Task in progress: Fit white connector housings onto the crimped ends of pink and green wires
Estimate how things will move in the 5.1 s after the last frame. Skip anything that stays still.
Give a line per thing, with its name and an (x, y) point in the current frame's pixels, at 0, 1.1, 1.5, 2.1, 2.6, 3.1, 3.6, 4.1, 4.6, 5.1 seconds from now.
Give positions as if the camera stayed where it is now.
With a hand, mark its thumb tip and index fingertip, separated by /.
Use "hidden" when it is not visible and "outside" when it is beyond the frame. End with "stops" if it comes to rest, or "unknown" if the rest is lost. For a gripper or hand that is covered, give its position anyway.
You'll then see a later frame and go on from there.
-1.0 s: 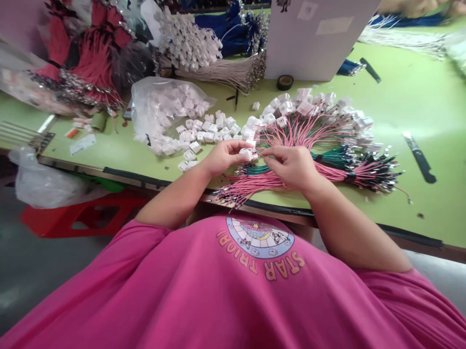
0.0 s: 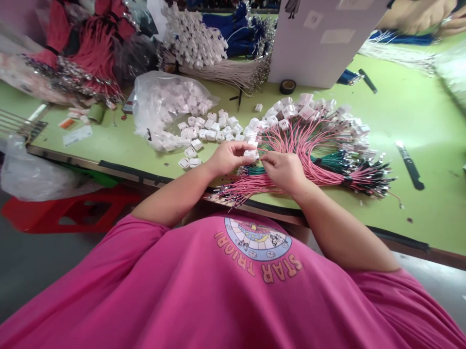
white connector housing: hidden hidden (198, 161) (223, 149) (224, 149) (255, 152) (252, 150) (254, 152) (255, 155) (255, 148)
white connector housing: hidden hidden hidden hidden (210, 160) (224, 153) (239, 146) (242, 149) (244, 153) (243, 147)
left hand: (257, 163)/(256, 151) (225, 139)/(225, 127) (199, 168)/(199, 152) (216, 162)/(220, 155) (221, 152)/(227, 145) (259, 146)/(249, 146) (253, 157)/(253, 146) (257, 162)/(256, 148) (261, 165)/(259, 153) (257, 157)/(255, 146)
right hand: (265, 160)/(259, 162) (264, 166)/(259, 170) (265, 164)/(259, 164) (265, 161)/(261, 163) (266, 159)/(262, 161) (262, 162)/(256, 161) (266, 157)/(264, 162) (267, 156)/(267, 163) (264, 158)/(259, 162) (262, 187)/(264, 192)

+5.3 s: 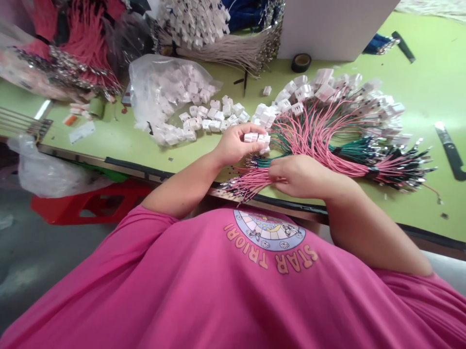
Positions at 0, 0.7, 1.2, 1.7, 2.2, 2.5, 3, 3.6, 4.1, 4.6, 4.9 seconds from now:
bundle of pink and green wires: (329, 157) (329, 157) (329, 157) (329, 157) (329, 157) (329, 157) (329, 157) (327, 152) (382, 97) (454, 33) (348, 107)
white connector housing: (250, 138) (251, 137) (250, 136) (251, 134) (250, 136) (250, 136) (251, 137) (247, 130) (246, 97) hidden hidden
left hand: (267, 149)/(264, 136) (269, 146)/(265, 136) (268, 145)/(264, 134) (270, 138)/(262, 134) (272, 143)/(259, 136) (272, 141)/(259, 135) (269, 145)/(260, 137) (261, 136)/(257, 129) (262, 107)/(261, 94) (279, 132)/(278, 127) (300, 177)/(296, 170)
right hand: (276, 181)/(277, 187) (289, 150)/(279, 152) (287, 146)/(278, 147) (281, 148)/(276, 150) (278, 147)/(273, 151) (276, 147)/(272, 151) (273, 147)/(268, 150) (333, 173)/(330, 144) (450, 90)/(425, 59) outside (393, 91)/(371, 89)

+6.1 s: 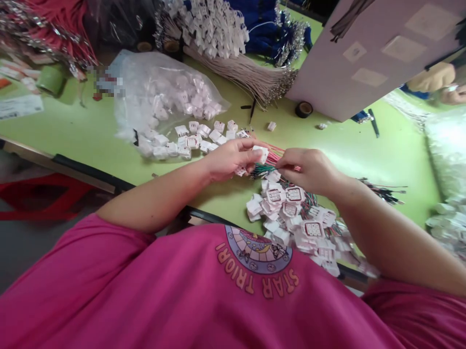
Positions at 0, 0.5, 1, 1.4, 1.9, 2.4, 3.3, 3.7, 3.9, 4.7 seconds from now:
white connector housing: (260, 154) (264, 166) (265, 168) (267, 175) (268, 173) (265, 170) (265, 172) (267, 174) (268, 174) (271, 179)
white connector housing: (241, 172) (244, 180) (243, 178) (246, 184) hidden hidden hidden hidden hidden hidden
left hand: (269, 157)/(268, 150) (272, 172)/(270, 161) (269, 165)/(268, 164) (275, 169)/(272, 168) (274, 178)/(274, 167) (272, 177)/(273, 167) (272, 177)/(273, 168) (275, 177)/(272, 168) (276, 179)/(272, 169) (274, 188)/(271, 175)
right hand: (284, 170)/(277, 174) (290, 172)/(283, 175) (292, 171)/(285, 176) (289, 174)/(285, 183) (291, 173)/(284, 183) (287, 153)/(282, 151) (301, 166)/(296, 164) (294, 184)/(283, 184) (293, 187)/(282, 186) (282, 187)/(280, 193)

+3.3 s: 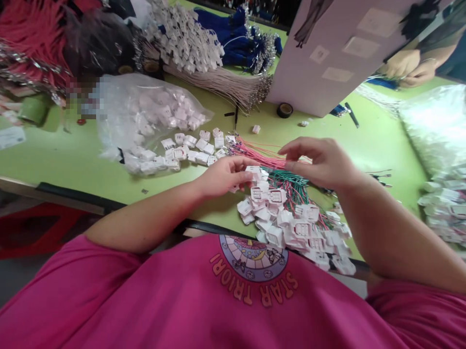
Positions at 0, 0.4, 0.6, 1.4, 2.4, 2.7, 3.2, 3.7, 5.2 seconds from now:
white connector housing: hidden hidden hidden hidden hidden (223, 167) (243, 173) (250, 177) (253, 180)
left hand: (259, 177)/(260, 168) (261, 177)/(260, 169) (262, 178)/(259, 169) (262, 188)/(258, 176) (257, 231)/(272, 241) (227, 160)/(237, 148) (253, 181)/(254, 156) (261, 190)/(253, 174) (255, 189)/(261, 177)
right hand: (285, 162)/(280, 162) (282, 181)/(272, 183) (281, 184)/(271, 185) (270, 185)/(270, 192) (287, 180)/(283, 183) (269, 176)/(268, 181) (277, 179)/(275, 182) (273, 173)/(273, 179) (275, 143)/(269, 143)

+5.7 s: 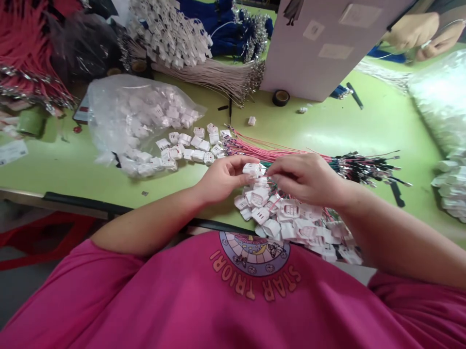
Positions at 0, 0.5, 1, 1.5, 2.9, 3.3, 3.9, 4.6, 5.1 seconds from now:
left hand: (259, 181)/(258, 165) (261, 184)/(257, 166) (263, 186)/(258, 168) (267, 192)/(262, 175) (257, 164)/(250, 154) (257, 166)/(254, 156) (260, 177)/(256, 163) (258, 174)/(255, 162) (258, 174)/(256, 161)
right hand: (275, 177)/(267, 184) (281, 174)/(274, 180) (278, 178)/(272, 185) (275, 183)/(272, 191) (275, 163)/(269, 166) (274, 162)/(270, 168) (263, 164)/(262, 167) (272, 143)/(266, 136) (280, 171)/(271, 174)

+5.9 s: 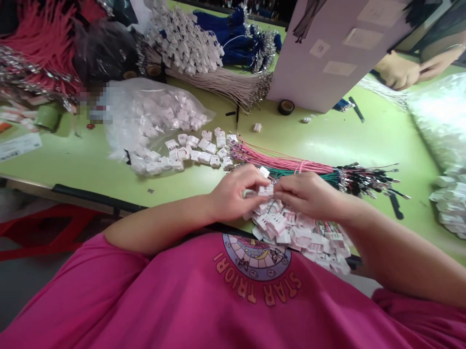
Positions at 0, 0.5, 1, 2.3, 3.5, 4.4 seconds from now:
white connector housing: hidden hidden hidden (255, 160) (258, 169) (258, 173)
left hand: (271, 201)/(269, 187) (237, 177)/(240, 170) (231, 170)/(221, 159) (265, 169)/(261, 155) (265, 178)/(263, 163) (262, 180)/(262, 169)
right hand: (279, 191)/(279, 200) (269, 165)/(264, 169) (267, 171)/(261, 173) (275, 166)/(277, 174) (269, 168)/(268, 176) (282, 147)/(277, 139)

